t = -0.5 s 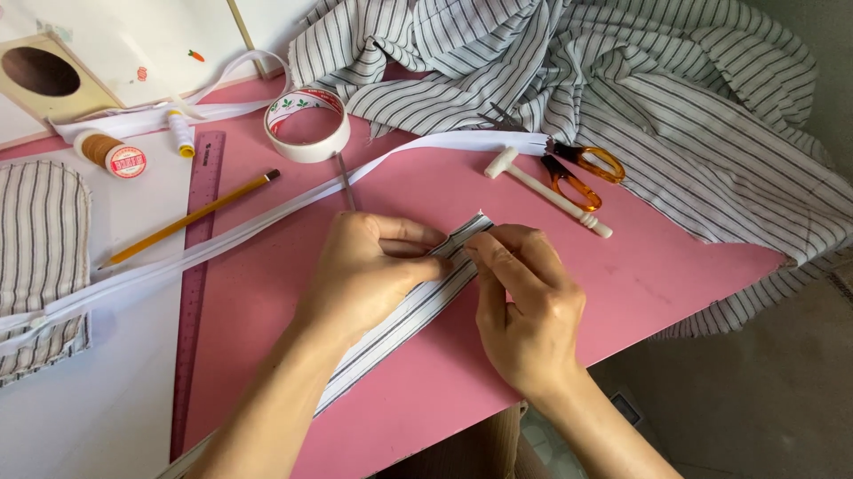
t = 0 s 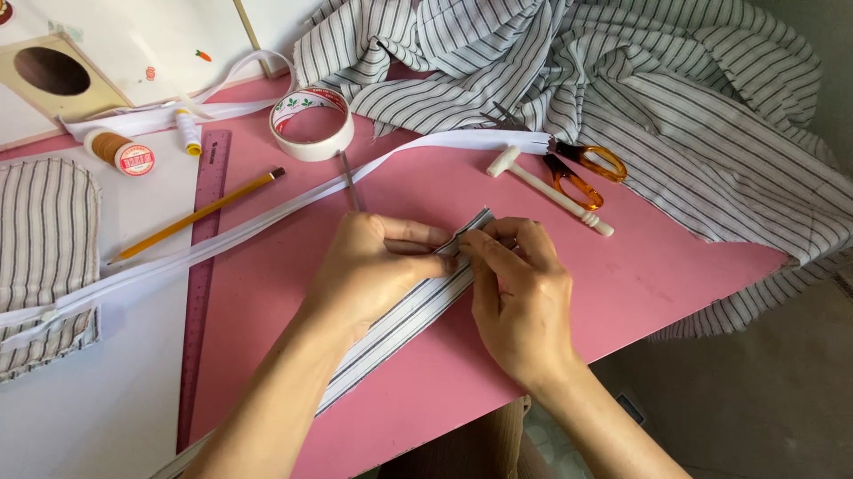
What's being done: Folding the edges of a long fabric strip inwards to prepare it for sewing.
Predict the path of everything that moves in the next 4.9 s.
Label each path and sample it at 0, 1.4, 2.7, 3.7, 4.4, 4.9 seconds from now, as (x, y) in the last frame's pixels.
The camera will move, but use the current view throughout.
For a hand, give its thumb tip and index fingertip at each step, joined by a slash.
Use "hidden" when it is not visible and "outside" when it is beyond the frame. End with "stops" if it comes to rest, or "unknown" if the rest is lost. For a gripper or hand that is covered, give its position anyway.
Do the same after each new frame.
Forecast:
right hand: (474, 247)/(467, 241) (487, 236)/(473, 230) (478, 248)/(469, 246) (490, 238)/(474, 231) stops

